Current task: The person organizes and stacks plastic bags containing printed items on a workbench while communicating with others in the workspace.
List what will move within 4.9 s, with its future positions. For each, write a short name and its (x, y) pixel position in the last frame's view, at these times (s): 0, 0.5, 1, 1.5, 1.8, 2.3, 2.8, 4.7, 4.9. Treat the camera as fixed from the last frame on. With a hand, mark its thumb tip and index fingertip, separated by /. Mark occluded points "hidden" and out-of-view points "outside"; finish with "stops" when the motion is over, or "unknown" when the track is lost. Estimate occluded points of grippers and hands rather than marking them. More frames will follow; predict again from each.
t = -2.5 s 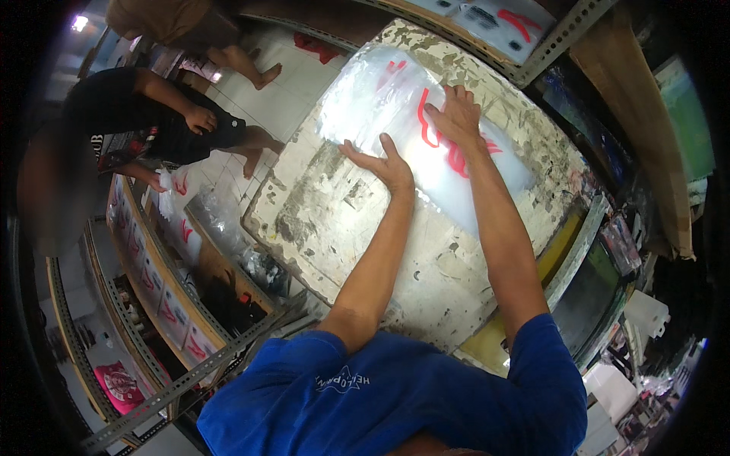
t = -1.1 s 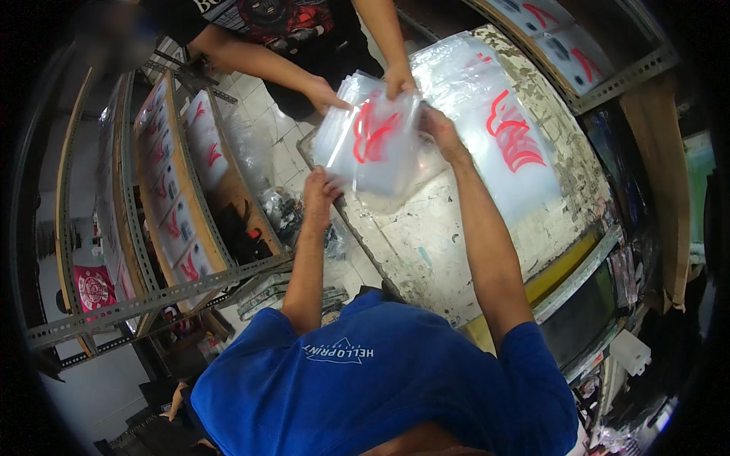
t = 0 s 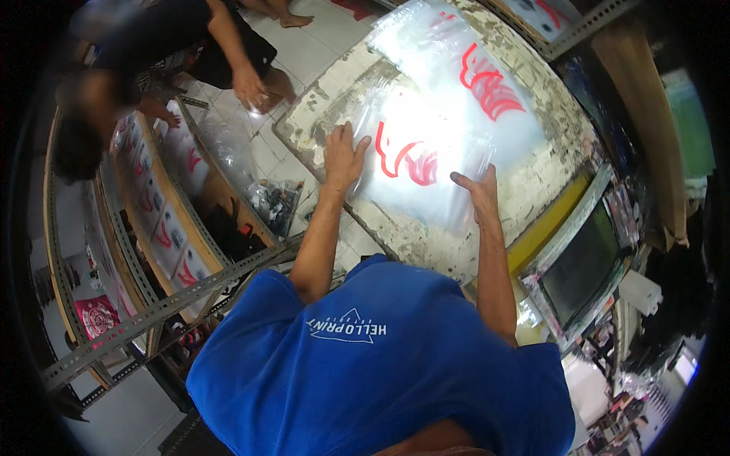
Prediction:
stack of clear bags with red print: (416, 157) (413, 162) (447, 152) (450, 156) (446, 148) (445, 133) (489, 127) (510, 116) (510, 116)
stack of clear bags with red print: hidden hidden hidden hidden hidden (208, 147) (208, 147) (378, 141) (378, 141)
left hand: (363, 142)/(345, 125) (376, 140)/(353, 108) (401, 156)/(395, 132) (402, 170)/(394, 126) (403, 164)/(398, 125) (395, 145)/(388, 114) (447, 102)/(427, 61) (335, 102)/(300, 88) (339, 107)/(302, 89)
right hand: (453, 175)/(475, 158) (463, 192)/(468, 174) (487, 206)/(500, 194) (486, 203)/(496, 196) (482, 198)/(499, 184) (488, 159)/(495, 146) (529, 155)/(542, 143) (409, 179)/(435, 154) (409, 178)/(435, 152)

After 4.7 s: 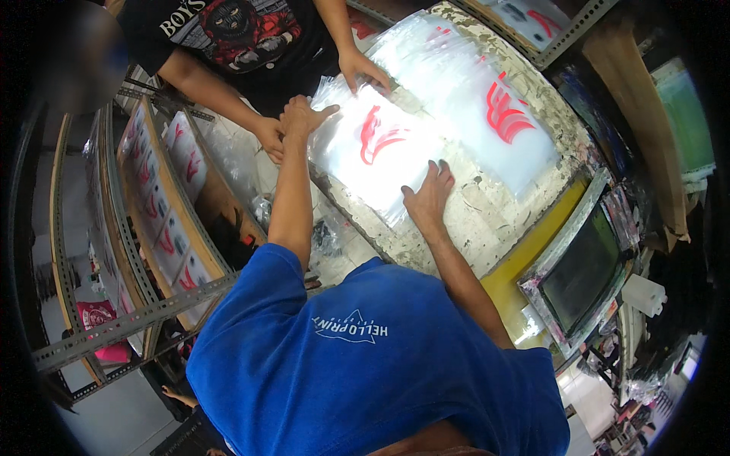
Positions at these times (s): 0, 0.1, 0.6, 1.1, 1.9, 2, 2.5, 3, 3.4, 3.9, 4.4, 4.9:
stack of clear bags with red print: (374, 146) (375, 147) (373, 144) (368, 144) (333, 156) (335, 155) (393, 181) (393, 147) (407, 154) (433, 139) (514, 133) (517, 139)
left hand: (338, 115)/(304, 101) (341, 120)/(306, 103) (334, 125)/(323, 111) (330, 137)/(321, 123) (286, 187)/(280, 153) (286, 177)/(278, 145) (351, 181)/(328, 160) (363, 171)/(333, 140) (370, 178)/(354, 159) (382, 149)/(374, 133) (475, 103)/(463, 68) (471, 158)/(486, 131)
right hand: (408, 189)/(433, 164) (408, 189)/(433, 162) (409, 175)/(425, 145) (409, 175)/(422, 144) (418, 168)/(411, 137) (418, 167)/(412, 139) (443, 183)/(450, 171) (460, 192)/(473, 173) (465, 189)/(471, 178) (482, 171)/(486, 162) (546, 159)/(550, 159) (551, 159)/(572, 163)

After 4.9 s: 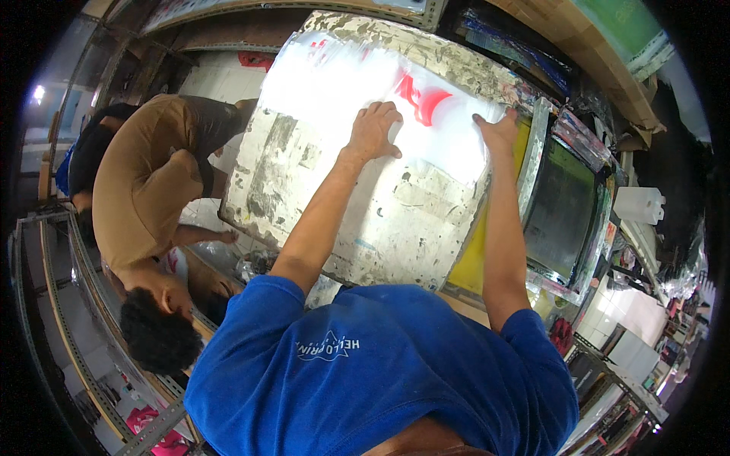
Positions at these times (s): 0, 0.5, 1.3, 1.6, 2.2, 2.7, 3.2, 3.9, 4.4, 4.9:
stack of clear bags with red print: (433, 114) (432, 110) (436, 118) (436, 116) (449, 109) stops
white plastic jug: (639, 205) (639, 205) (639, 205) (639, 205) (639, 205) (639, 205) (639, 205) (643, 196) (643, 207) (620, 197)
left hand: (396, 154)/(400, 121) (405, 147)/(391, 108) (406, 118)/(354, 123) (409, 160)/(374, 141) (415, 209)/(408, 184) (380, 261)/(367, 228) (376, 258)/(362, 231) (402, 245)/(364, 226) (402, 253)/(363, 237) (410, 248)/(372, 230)
right hand: (480, 115)/(505, 109) (442, 140)/(463, 111) (401, 82)/(415, 64) (432, 137)/(458, 93) (456, 168)/(464, 130) (450, 176)/(461, 145) (413, 281)/(405, 264) (632, 187)/(647, 199) (639, 203)/(645, 212) (619, 202)/(634, 184)

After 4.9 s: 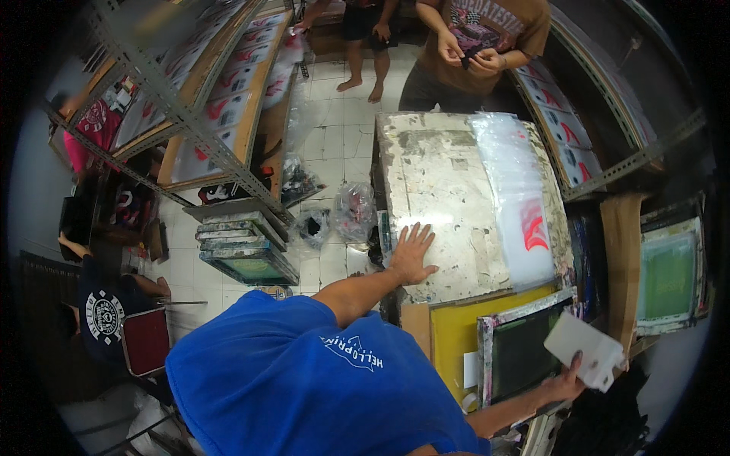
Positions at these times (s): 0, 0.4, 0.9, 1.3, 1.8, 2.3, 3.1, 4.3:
stack of clear bags with red print: hidden (337, 5) (337, 5) (337, 5) (337, 5) (337, 5) (337, 99) (436, 213)
white plastic jug: (584, 349) (511, 217) (491, 179) (466, 160) (460, 160) stops
right hand: (580, 355)/(593, 358) (509, 222)/(529, 219) (473, 193)/(497, 193) (448, 178)/(474, 177) (430, 230)/(450, 220) (411, 206)/(427, 197) (399, 132)/(393, 135) (453, 256)/(461, 249)

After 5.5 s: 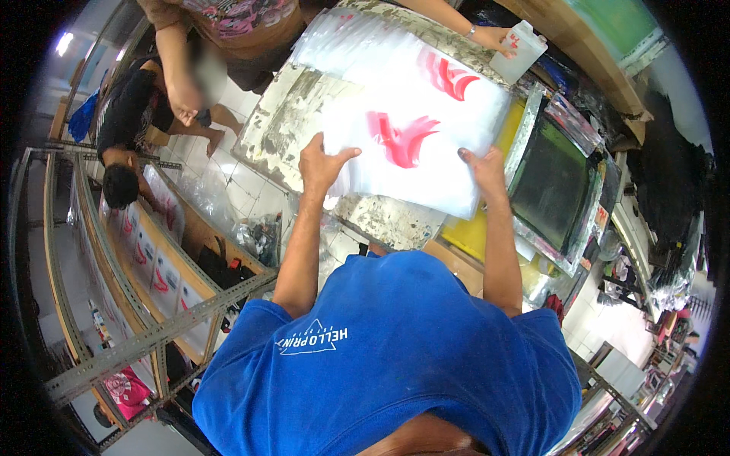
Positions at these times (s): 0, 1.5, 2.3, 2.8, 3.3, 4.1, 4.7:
stack of clear bags with red print: (408, 150) (465, 97) stops
stack of clear bags with red print: hidden hidden hidden hidden (179, 176) (179, 176) (275, 144)
white plastic jug: (518, 51) (518, 51) (552, 61) (641, 193) (622, 173) (626, 179) (624, 183)
left hand: (357, 150)/(335, 138) (433, 134)/(441, 112) (437, 139)/(437, 109) (416, 155)/(410, 125) (397, 229)/(375, 193) (411, 221)/(390, 185) (249, 181)/(285, 156)
right hand: (460, 150)/(462, 143) (465, 137)/(472, 120) (536, 67)/(558, 67) (631, 184)/(639, 206) (612, 165)/(625, 164) (621, 169)/(633, 196) (454, 156)/(473, 135)

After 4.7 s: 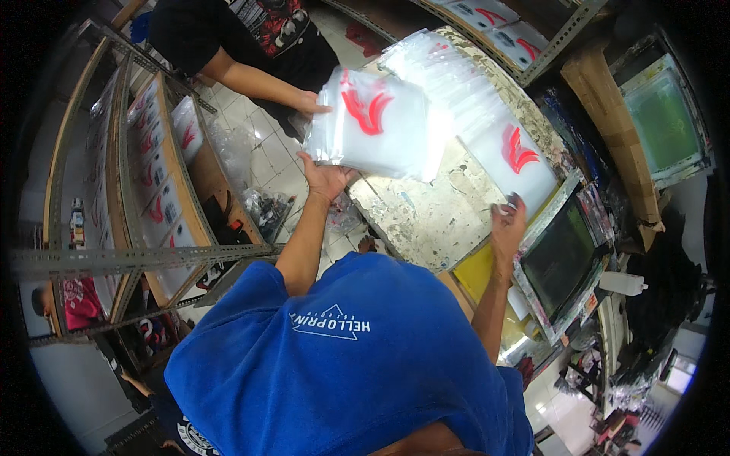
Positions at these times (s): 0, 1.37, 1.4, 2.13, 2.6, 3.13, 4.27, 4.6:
stack of clear bags with red print: (374, 125) (351, 110) (345, 111) (346, 124) (337, 124) (348, 109) (380, 104) (381, 80)
left hand: (298, 150)/(339, 143) (337, 144)/(343, 141) (336, 145)/(342, 142) (323, 156)/(319, 161) (327, 158)/(320, 161) (344, 148)/(338, 139) (364, 145)/(358, 123) (376, 143)/(357, 105)
right hand: (493, 206)/(514, 194) (432, 174)/(445, 190) (432, 177)/(439, 204) (420, 152)/(422, 161) (411, 169)/(418, 162) (421, 167)/(425, 160) (449, 175)/(460, 168) (453, 177)/(465, 168)

